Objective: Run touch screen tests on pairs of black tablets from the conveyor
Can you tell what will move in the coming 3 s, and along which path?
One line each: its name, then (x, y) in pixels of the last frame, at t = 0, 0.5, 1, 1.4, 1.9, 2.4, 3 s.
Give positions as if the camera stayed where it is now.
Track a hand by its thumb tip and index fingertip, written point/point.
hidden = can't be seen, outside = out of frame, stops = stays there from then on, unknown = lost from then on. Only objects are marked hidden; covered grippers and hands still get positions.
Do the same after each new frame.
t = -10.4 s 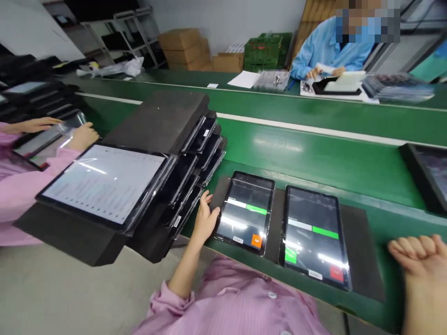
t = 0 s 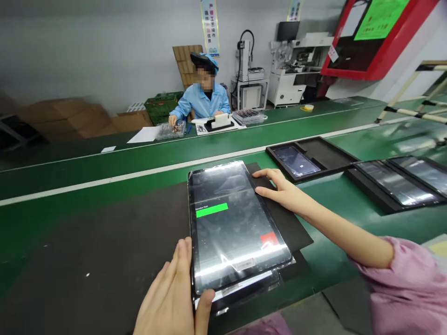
black foam tray: (164, 251) (162, 261) (163, 256) (156, 257) (156, 255) (154, 256) (158, 254)
right hand: (253, 191)/(252, 179) (252, 187)/(256, 183) (256, 180)/(255, 177) (258, 193)/(249, 194) (255, 189)/(242, 202) (254, 187)/(247, 199) (249, 185)/(253, 182)

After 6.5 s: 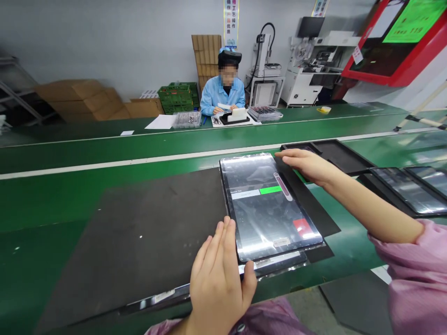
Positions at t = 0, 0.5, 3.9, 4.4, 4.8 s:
black foam tray: (203, 225) (203, 225) (344, 212) (379, 207) hidden
black tablet in plastic film: (264, 203) (265, 203) (389, 200) (414, 200) hidden
left hand: (244, 256)/(234, 221) (259, 256)/(234, 227) (328, 247)/(312, 221) unknown
right hand: (277, 160)/(274, 158) (276, 166)/(274, 161) (385, 225)/(381, 222) (331, 219)/(331, 209) unknown

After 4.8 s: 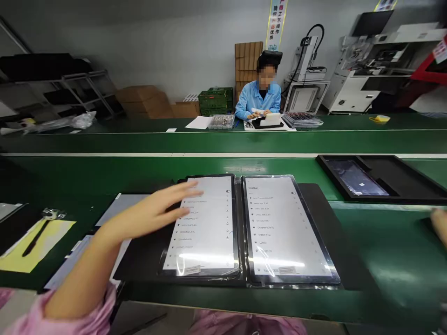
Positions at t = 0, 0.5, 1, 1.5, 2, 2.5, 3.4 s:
left hand: (184, 200)/(189, 198) (184, 207)/(190, 182) (154, 240)/(170, 202) (148, 272)/(181, 229) (146, 261)/(170, 212) (162, 256)/(183, 216) (163, 217)/(173, 190)

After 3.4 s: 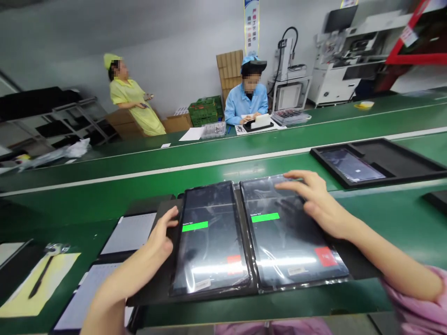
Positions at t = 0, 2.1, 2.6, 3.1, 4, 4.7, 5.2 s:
black tablet in plastic film: (210, 237) (206, 231) (207, 229) (208, 227) (205, 246) stops
black tablet in plastic film: (288, 228) hidden (266, 221) (264, 226) (286, 234) stops
left hand: (169, 235)/(175, 207) (226, 183)/(216, 183) unknown

